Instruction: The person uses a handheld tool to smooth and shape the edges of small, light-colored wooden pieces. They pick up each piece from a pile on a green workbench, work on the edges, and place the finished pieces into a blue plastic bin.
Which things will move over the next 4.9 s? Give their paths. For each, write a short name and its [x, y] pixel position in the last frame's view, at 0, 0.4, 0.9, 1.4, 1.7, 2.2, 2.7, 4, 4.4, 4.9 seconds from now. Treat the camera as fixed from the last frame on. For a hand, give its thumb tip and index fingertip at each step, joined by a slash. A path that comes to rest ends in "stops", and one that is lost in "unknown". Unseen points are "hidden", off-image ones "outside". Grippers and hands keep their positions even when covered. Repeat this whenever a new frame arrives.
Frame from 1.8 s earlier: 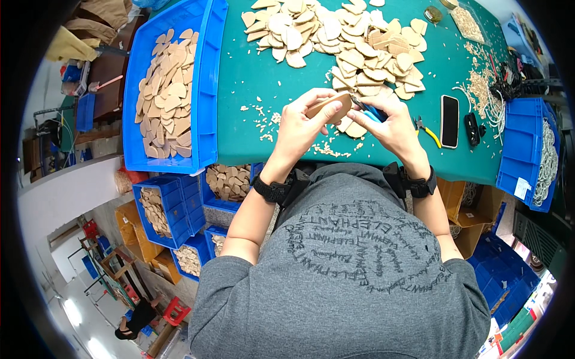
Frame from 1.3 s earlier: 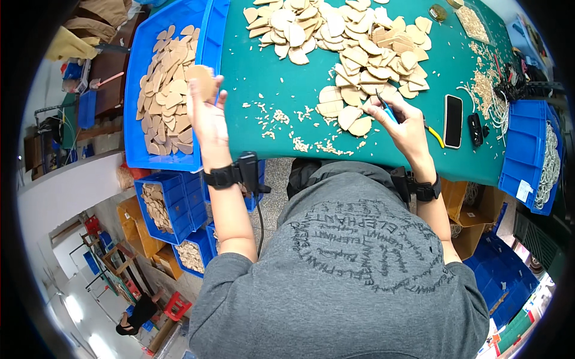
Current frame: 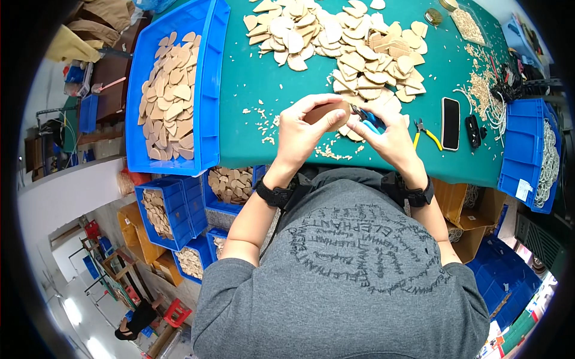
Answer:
blue-handled cutters: [367, 118] [367, 121] [363, 121] [382, 120] [385, 124] [385, 126] [374, 123] [367, 113] [376, 109] [390, 116]
half-round wooden piece: [328, 113] [329, 114] [324, 115] [181, 93] hidden hidden hidden hidden hidden hidden
half-round wooden piece: [330, 114] [330, 114] [330, 114] [330, 114] [331, 115] [334, 124] [321, 104] [329, 106] [305, 109] [163, 112]
left hand: [342, 114]/[338, 98] [344, 114]/[342, 101] [339, 115]/[335, 101] [221, 78]/[200, 78] [332, 120]/[325, 108] [336, 123]/[327, 118] [326, 108]/[321, 102] [337, 114]/[337, 91] [310, 100]/[317, 98] [153, 98]/[163, 108]
right hand: [349, 123]/[357, 115] [348, 125]/[355, 115] [345, 125]/[354, 121] [364, 119]/[370, 117] [367, 124]/[375, 119] [367, 122]/[371, 119] [356, 125]/[361, 119] [345, 120]/[356, 108] [354, 113]/[362, 107] [369, 117]/[375, 110]

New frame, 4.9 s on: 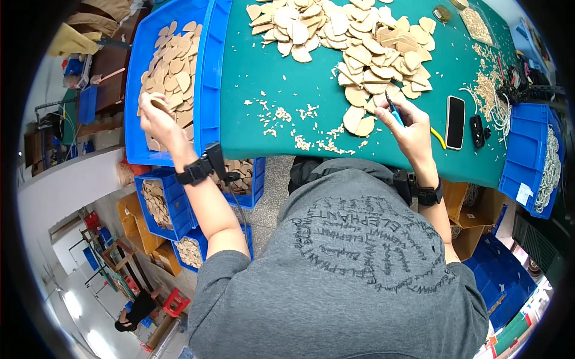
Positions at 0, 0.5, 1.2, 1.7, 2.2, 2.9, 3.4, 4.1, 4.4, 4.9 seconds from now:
blue-handled cutters: [395, 113] [419, 128] [410, 130] [392, 125] [371, 117] [413, 118] [414, 139] [414, 120] [414, 118] [404, 117]
half-round wooden piece: [353, 118] [357, 116] [392, 135] [365, 127] [326, 119] hidden hidden hidden hidden hidden
half-round wooden piece: [365, 127] [365, 127] [365, 127] [365, 127] [365, 127] [365, 127] [375, 121] [393, 118] [392, 115] [378, 111]
left hand: [151, 92]/[162, 102] [355, 121]/[340, 114] [386, 130]/[381, 107] [368, 121]/[363, 106] [339, 114]/[335, 97] [276, 70]/[267, 67] [378, 128]/[372, 114] [397, 112]/[394, 103] [395, 110]/[394, 100] [382, 109]/[380, 101]
right hand: [375, 113]/[380, 106] [404, 125]/[407, 118] [393, 135]/[394, 122] [373, 130]/[378, 115] [349, 121]/[359, 114] [399, 112]/[400, 106] [400, 139]/[405, 132] [401, 126]/[400, 113] [400, 122]/[402, 110] [387, 123]/[392, 111]

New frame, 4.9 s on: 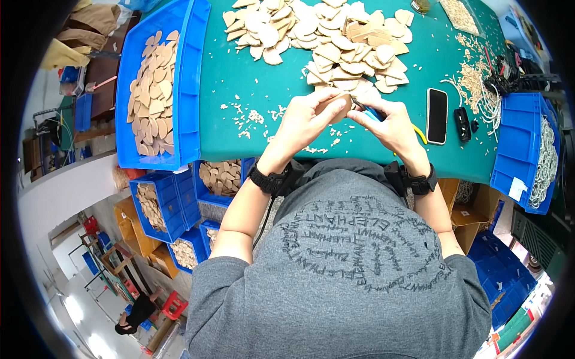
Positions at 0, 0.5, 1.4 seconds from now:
blue-handled cutters: [369, 111] [373, 107] [384, 117]
half-round wooden piece: [335, 107] [266, 111] hidden
left hand: [342, 105]/[343, 96] [268, 89]/[269, 115] [254, 57]/[244, 54]
right hand: [350, 118]/[357, 107] [357, 109]/[360, 101] [367, 114]/[372, 112]

